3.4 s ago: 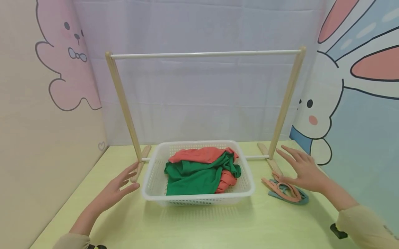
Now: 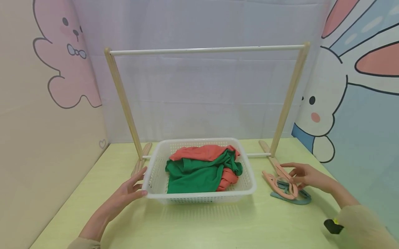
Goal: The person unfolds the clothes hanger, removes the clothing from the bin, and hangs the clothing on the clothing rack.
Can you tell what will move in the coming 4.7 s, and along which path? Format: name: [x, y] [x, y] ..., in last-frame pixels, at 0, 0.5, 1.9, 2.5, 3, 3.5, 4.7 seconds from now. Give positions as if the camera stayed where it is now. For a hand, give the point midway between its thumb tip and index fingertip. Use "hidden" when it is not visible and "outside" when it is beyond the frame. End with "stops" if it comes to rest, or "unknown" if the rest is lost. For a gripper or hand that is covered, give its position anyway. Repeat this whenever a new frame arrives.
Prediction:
peach folding clothes hanger: [282, 185] [274, 168] [241, 148] [220, 160] [214, 163] [212, 160] [214, 159]
left hand: [145, 180] [145, 180] [145, 179] [145, 179] [147, 168] [181, 151] [203, 141]
right hand: [284, 172] [280, 158] [252, 136] [230, 147] [224, 150] [222, 147] [225, 143]

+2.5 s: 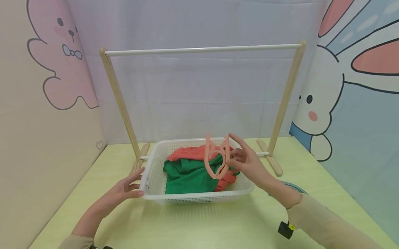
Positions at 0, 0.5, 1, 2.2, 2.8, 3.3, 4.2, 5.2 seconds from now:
peach folding clothes hanger: [217, 160] [212, 163] [209, 160] [212, 159] [211, 158] [210, 156] [211, 142] [208, 142]
left hand: [143, 180] [144, 169] [178, 151] [201, 141] [196, 137] [187, 133] [186, 142] [196, 151]
right hand: [227, 147] [222, 150] [220, 147] [222, 143] [230, 141] [233, 146] [243, 140] [234, 149]

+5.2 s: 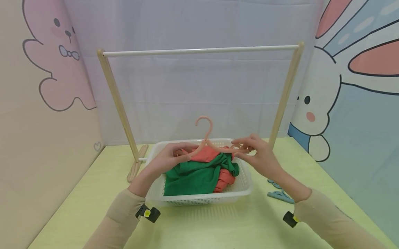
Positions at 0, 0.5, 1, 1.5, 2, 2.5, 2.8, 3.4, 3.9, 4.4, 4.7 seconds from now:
peach folding clothes hanger: [206, 143] [207, 145] [208, 146] [205, 145] [203, 142] [205, 147] [206, 148] [200, 141] [196, 136] [201, 138] [203, 138]
left hand: [195, 152] [195, 154] [194, 155] [193, 155] [191, 150] [192, 156] [193, 156] [185, 150] [184, 145] [189, 147] [191, 148]
right hand: [232, 150] [230, 156] [230, 156] [237, 143] [247, 141] [251, 134] [249, 137] [257, 138] [259, 145] [250, 150] [245, 150]

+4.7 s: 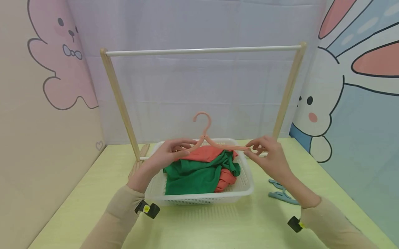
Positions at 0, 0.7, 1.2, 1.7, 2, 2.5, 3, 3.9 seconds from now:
peach folding clothes hanger: [204, 138] [208, 139] [211, 138] [215, 137] [212, 142] [214, 137] [216, 138] [220, 135]
left hand: [193, 147] [189, 149] [187, 148] [177, 138] [178, 139] [169, 130] [169, 142] [172, 146]
right hand: [246, 150] [245, 149] [247, 149] [251, 148] [248, 152] [250, 148] [253, 148] [255, 150]

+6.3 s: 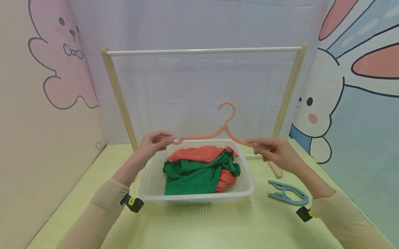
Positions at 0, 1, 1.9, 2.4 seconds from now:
peach folding clothes hanger: [224, 127] [231, 119] [232, 118] [238, 112]
coral red shirt: [202, 154] [202, 154] [201, 154] [194, 145]
left hand: [172, 139] [171, 145] [181, 152] [178, 128]
right hand: [251, 147] [257, 141] [258, 141] [262, 137]

